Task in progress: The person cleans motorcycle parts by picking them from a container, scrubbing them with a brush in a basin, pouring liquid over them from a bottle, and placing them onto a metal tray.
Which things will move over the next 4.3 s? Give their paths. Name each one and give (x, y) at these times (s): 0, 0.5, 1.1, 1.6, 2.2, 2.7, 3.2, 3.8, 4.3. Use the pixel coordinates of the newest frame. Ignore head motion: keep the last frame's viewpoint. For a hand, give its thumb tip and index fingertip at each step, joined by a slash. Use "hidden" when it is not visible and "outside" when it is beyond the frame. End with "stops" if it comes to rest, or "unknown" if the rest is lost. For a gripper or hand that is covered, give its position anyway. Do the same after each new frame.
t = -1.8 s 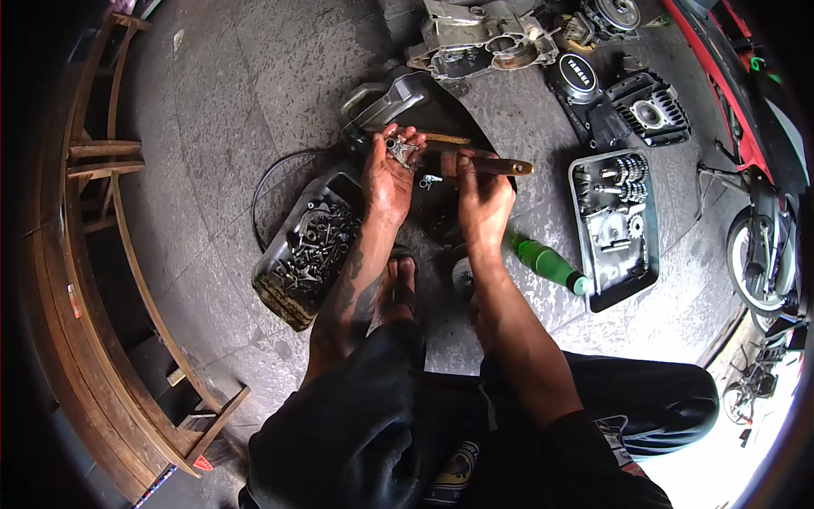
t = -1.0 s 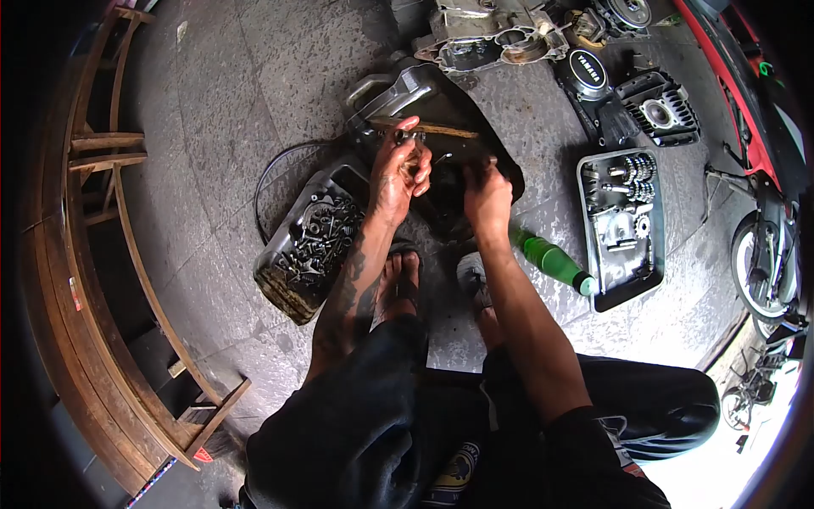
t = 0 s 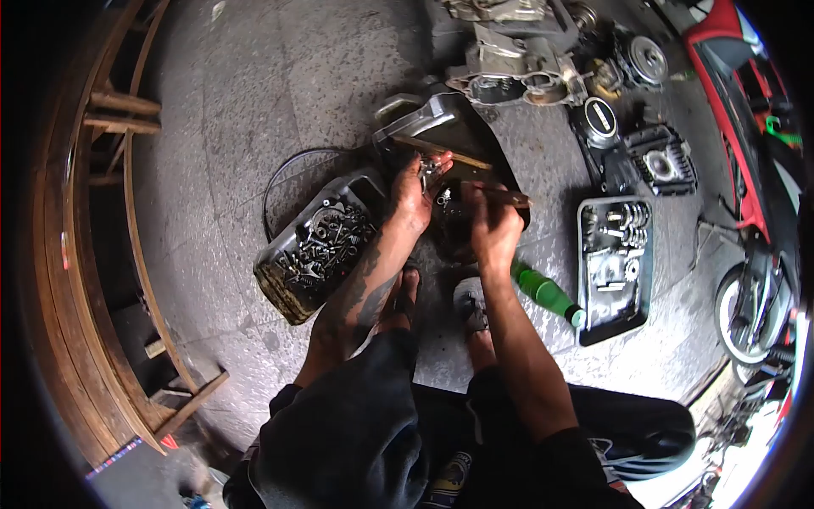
wooden-handled paintbrush: (493, 195) (506, 182) (521, 196) (520, 199) (519, 201) (506, 196) (503, 187) (467, 174) (460, 168)
curved silver metal part: hidden hidden hidden hidden hidden (294, 246) (432, 156) (433, 174) (434, 174)
left hand: (417, 153)/(437, 157) (451, 167)/(462, 166) (461, 193)/(453, 176) (335, 230)/(332, 218) (302, 278)/(304, 266) (296, 255)/(300, 248) (414, 150)/(439, 149) (430, 156)/(445, 157) (414, 160)/(435, 157)
right hand: (482, 190)/(480, 184) (481, 181)/(485, 174) (505, 187)/(509, 187) (509, 192)/(510, 187) (508, 190)/(508, 191) (487, 199)/(489, 192) (487, 180)/(487, 170) (457, 175)/(467, 167) (443, 169)/(450, 160)

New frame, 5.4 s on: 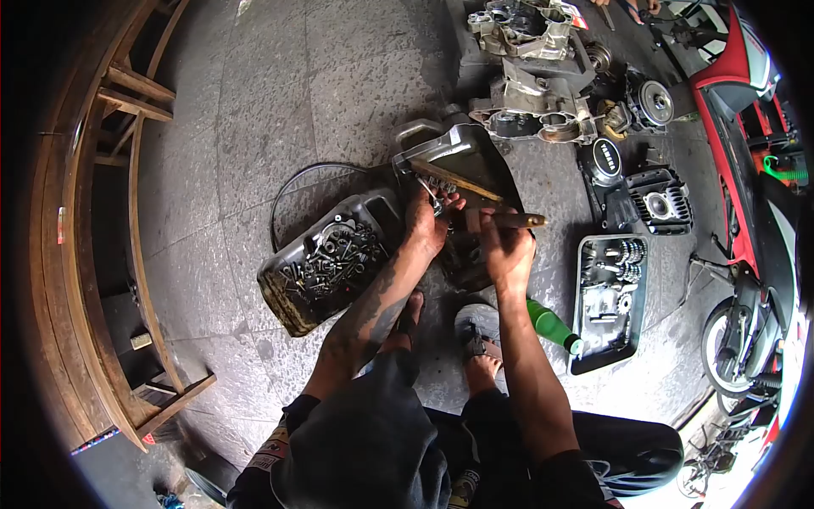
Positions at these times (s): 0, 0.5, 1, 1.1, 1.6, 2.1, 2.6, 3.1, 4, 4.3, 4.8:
wooden-handled paintbrush: (499, 220) (506, 206) (505, 196) (491, 200) (496, 205) (504, 216) (499, 226) (509, 224) (523, 218) (527, 216) (515, 217)
curved silver metal part: (436, 195) (443, 200) (448, 202) (449, 197) (447, 202) (444, 211) (447, 206) (449, 212) hidden hidden hidden
left hand: (417, 181)/(439, 186) (418, 178)/(440, 183) (434, 169)/(467, 170) (429, 167)/(462, 159) (422, 170)/(466, 168) (415, 175)/(459, 173) (419, 178)/(464, 172) (418, 180)/(463, 179) (439, 184)/(458, 188) (446, 190)/(463, 194) (448, 184)/(469, 191)
right hand: (486, 216)/(487, 211) (492, 203)/(493, 195) (496, 190)/(495, 184) (481, 199)/(486, 192) (491, 202)/(492, 197) (494, 217)/(497, 214) (483, 224)/(479, 219) (494, 226)/(497, 218) (497, 217)/(499, 211) (502, 220)/(503, 215) (488, 218)/(491, 207)

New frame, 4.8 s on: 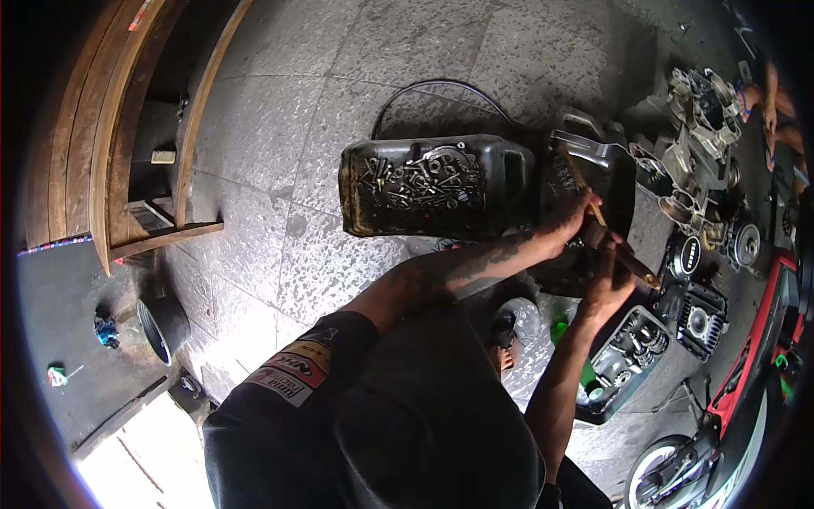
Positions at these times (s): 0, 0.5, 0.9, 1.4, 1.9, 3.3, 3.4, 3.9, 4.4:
wooden-handled paintbrush: (619, 255) (625, 268) (639, 249) (653, 196) (576, 236) (626, 179) (626, 185) (633, 189) (633, 189)
bunch of metal forks and rods: hidden hidden hidden hidden (576, 197) (579, 194) (582, 192) (575, 226) (584, 236)
left hand: (590, 189)/(600, 206) (587, 196)/(592, 219) (594, 208)/(595, 224) (605, 208)/(596, 229) (580, 161)/(599, 180) (585, 201)/(589, 193) (588, 202)/(594, 195) (571, 230)/(576, 204) (574, 235)/(593, 223)
right hand: (613, 245)/(616, 235) (623, 257)/(622, 251) (640, 237)/(632, 240) (639, 184)/(638, 188) (570, 236)/(574, 239) (625, 180)/(629, 179) (632, 184)/(641, 179) (691, 338)/(701, 320) (610, 412)/(624, 401)

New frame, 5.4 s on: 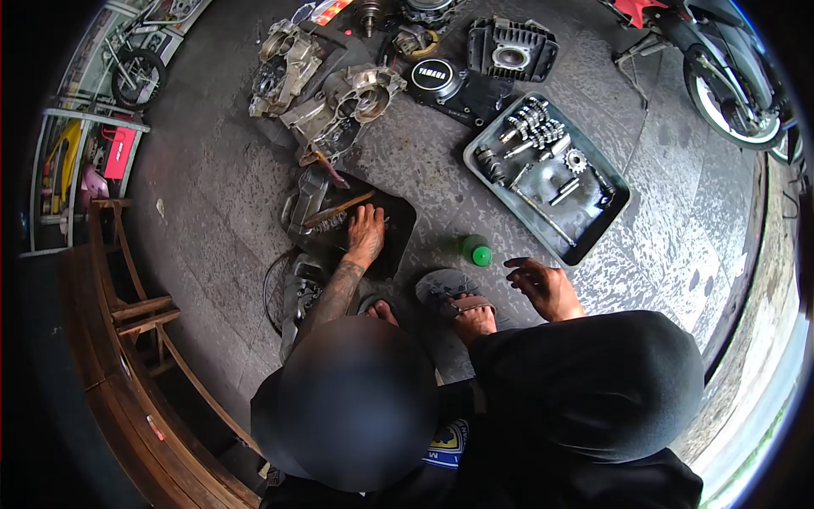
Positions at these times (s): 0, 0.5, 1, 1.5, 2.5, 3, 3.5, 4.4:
green plastic bottle: (476, 249) (476, 249) (476, 249) (476, 249) (476, 249) (476, 249) (447, 239) (335, 239)
bunch of metal forks and rods: hidden hidden (376, 226) (358, 228) (308, 234) (331, 225) (352, 237) (333, 236)
left hand: (381, 227)/(378, 211) (364, 210)/(355, 206) (381, 208)/(377, 206) (403, 222)/(384, 225) (316, 204)/(325, 214) (320, 201)/(339, 203) (329, 234)/(338, 226) (296, 242)/(323, 215)
right hand: (517, 279)/(514, 265) (519, 279)/(512, 263) (513, 282)/(506, 269) (516, 277)/(509, 265) (522, 270)/(514, 259) (475, 280)/(490, 233) (456, 280)/(457, 237) (364, 239)/(343, 205)

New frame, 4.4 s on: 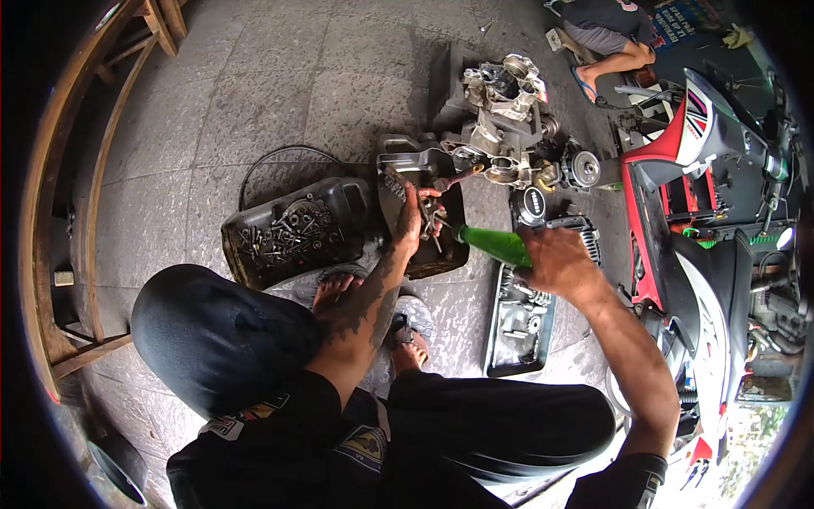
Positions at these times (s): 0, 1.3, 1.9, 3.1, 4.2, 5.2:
green plastic bottle: (499, 246) (486, 226) (492, 234) (509, 249) (498, 235) (502, 251)
left hand: (409, 183)/(438, 195) (407, 184)/(437, 197) (399, 186)/(430, 189) (394, 191)/(424, 193) (416, 185)/(436, 195) (415, 187)/(433, 194)
right hand: (523, 271)/(531, 243) (512, 248)/(518, 215) (517, 258)/(520, 224) (534, 274)/(538, 239) (525, 261)/(531, 229) (531, 274)/(535, 243)

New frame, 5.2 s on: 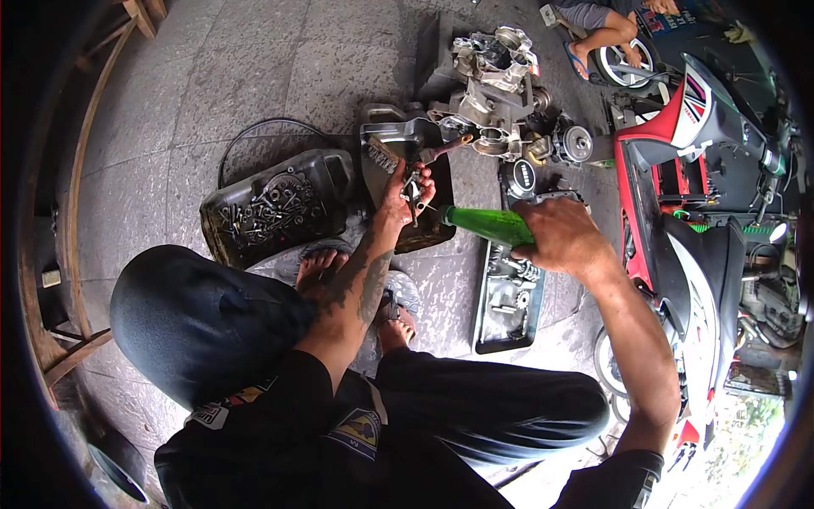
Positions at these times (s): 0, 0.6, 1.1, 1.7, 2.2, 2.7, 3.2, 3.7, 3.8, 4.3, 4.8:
green plastic bottle: (492, 225) (491, 223) (490, 212) (491, 209) (494, 214) (494, 227) (495, 226) (499, 208) (499, 202) (502, 200) (498, 217)
bunch of metal forks and rods: (413, 191) (416, 191) (417, 196) (416, 197) (413, 194) (414, 188) (414, 186) (421, 184) (423, 182) (423, 174) (414, 190)
left hand: (400, 158)/(419, 165) (397, 158)/(424, 166) (400, 160)/(427, 171) (404, 162)/(428, 174) (405, 162)/(422, 171) (406, 162)/(420, 165) (394, 160)/(418, 170) (418, 156)/(424, 170) (420, 159)/(422, 171) (428, 163)/(428, 171) (393, 157)/(417, 167)
right hand: (523, 250)/(527, 217) (516, 249)/(520, 215) (521, 237)/(527, 205) (522, 238)/(526, 202) (522, 240)/(527, 205) (522, 253)/(528, 220) (518, 255)/(526, 222) (526, 236)/(533, 201) (524, 234)/(531, 196) (530, 230)/(535, 189) (525, 245)/(531, 210)

